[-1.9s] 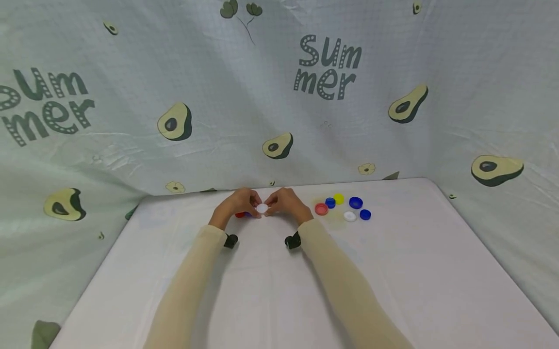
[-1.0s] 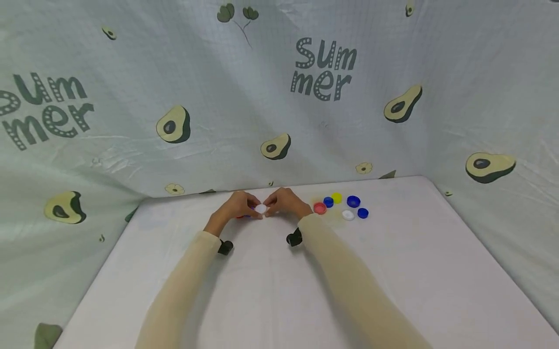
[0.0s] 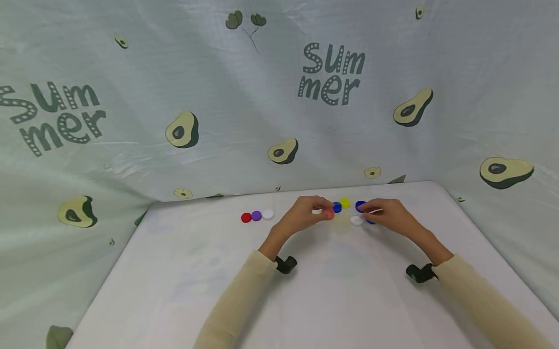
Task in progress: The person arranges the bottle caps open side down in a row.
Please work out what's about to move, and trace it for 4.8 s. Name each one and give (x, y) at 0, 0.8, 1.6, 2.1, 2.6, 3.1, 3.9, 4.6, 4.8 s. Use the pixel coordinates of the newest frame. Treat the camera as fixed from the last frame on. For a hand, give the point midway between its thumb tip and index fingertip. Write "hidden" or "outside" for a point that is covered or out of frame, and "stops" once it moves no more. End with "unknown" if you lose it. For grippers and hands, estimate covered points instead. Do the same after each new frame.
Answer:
dark blue bottle cap: (371, 221) (371, 221) (374, 216) (374, 211) (371, 209) (365, 207) (347, 211) (325, 206) (324, 204)
left hand: (328, 211) (368, 216) (369, 217) (369, 212) (365, 211) (359, 208) (342, 212) (321, 208) (318, 206)
right hand: (358, 213) (378, 219) (373, 218) (373, 213) (371, 213) (365, 211) (346, 213) (326, 210) (324, 208)

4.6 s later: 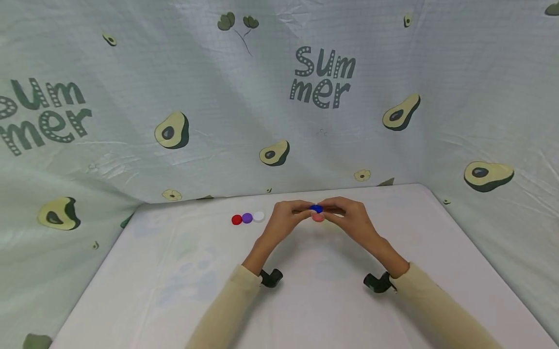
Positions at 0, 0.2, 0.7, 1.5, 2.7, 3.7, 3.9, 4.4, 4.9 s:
dark blue bottle cap: (316, 208) (315, 206) (313, 203) (298, 205) (269, 208) (269, 212) stops
left hand: (312, 210) (309, 208) (307, 203) (292, 206) (265, 209) (263, 213) (265, 214) (266, 216) (269, 212)
right hand: (317, 212) (315, 210) (314, 205) (296, 207) (267, 209) (268, 213) (269, 214) (269, 216) (276, 214)

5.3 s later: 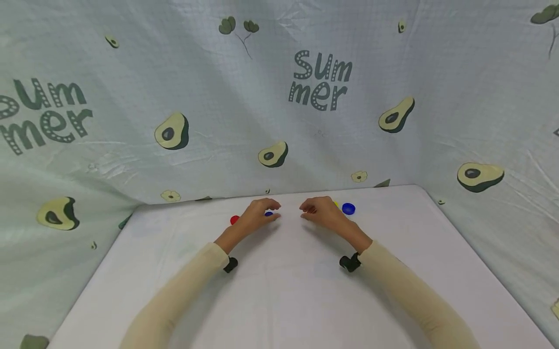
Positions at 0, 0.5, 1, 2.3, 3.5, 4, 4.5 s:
pink bottle cap: (317, 215) (317, 215) (316, 216) (319, 217) (317, 215) (304, 213) (295, 209)
left hand: (277, 212) (299, 210) (310, 214) (314, 216) (311, 215) (297, 213) (286, 208)
right hand: (298, 213) (318, 220) (320, 219) (319, 217) (317, 217) (304, 216) (296, 212)

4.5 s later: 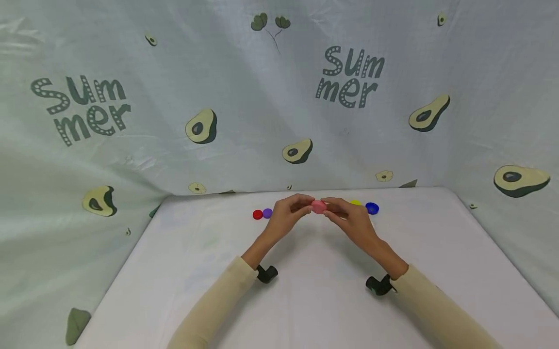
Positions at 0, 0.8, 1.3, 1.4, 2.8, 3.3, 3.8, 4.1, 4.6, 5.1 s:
pink bottle cap: (319, 207) (304, 215) (288, 219) (285, 220) (259, 220) (258, 224) stops
left hand: (310, 206) (298, 218) (282, 222) (278, 222) (253, 220) (251, 225) (250, 224) (249, 225) (250, 226) (263, 222)
right hand: (320, 210) (305, 217) (288, 220) (286, 221) (258, 221) (257, 225) (255, 225) (255, 227) (257, 226) (279, 226)

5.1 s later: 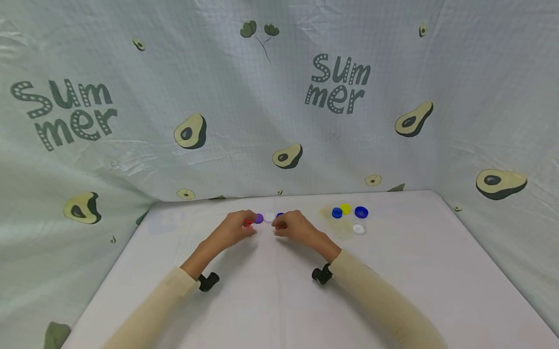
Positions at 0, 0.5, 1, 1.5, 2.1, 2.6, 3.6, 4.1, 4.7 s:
white bottle cap: (359, 229) (359, 229) (359, 229) (359, 229) (359, 227) (358, 227) (342, 223) (332, 221) (314, 221)
left hand: (253, 226) (296, 225) (336, 224) (352, 223) (353, 227) (352, 227) (336, 222) (326, 221) (308, 222)
right hand: (270, 231) (308, 226) (351, 223) (366, 225) (359, 228) (358, 228) (342, 224) (331, 222) (312, 222)

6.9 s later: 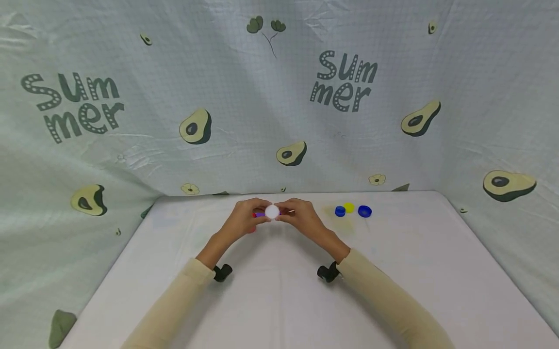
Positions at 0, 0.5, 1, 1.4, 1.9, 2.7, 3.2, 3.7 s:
white bottle cap: (272, 211) (268, 215) (264, 222) (261, 218) (261, 220) (260, 225) stops
left hand: (267, 215) (264, 217) (259, 222) (257, 219) (255, 221) (256, 226) (255, 226) (256, 220)
right hand: (271, 213) (266, 219) (262, 225) (260, 220) (260, 222) (259, 227) (259, 229) (269, 224)

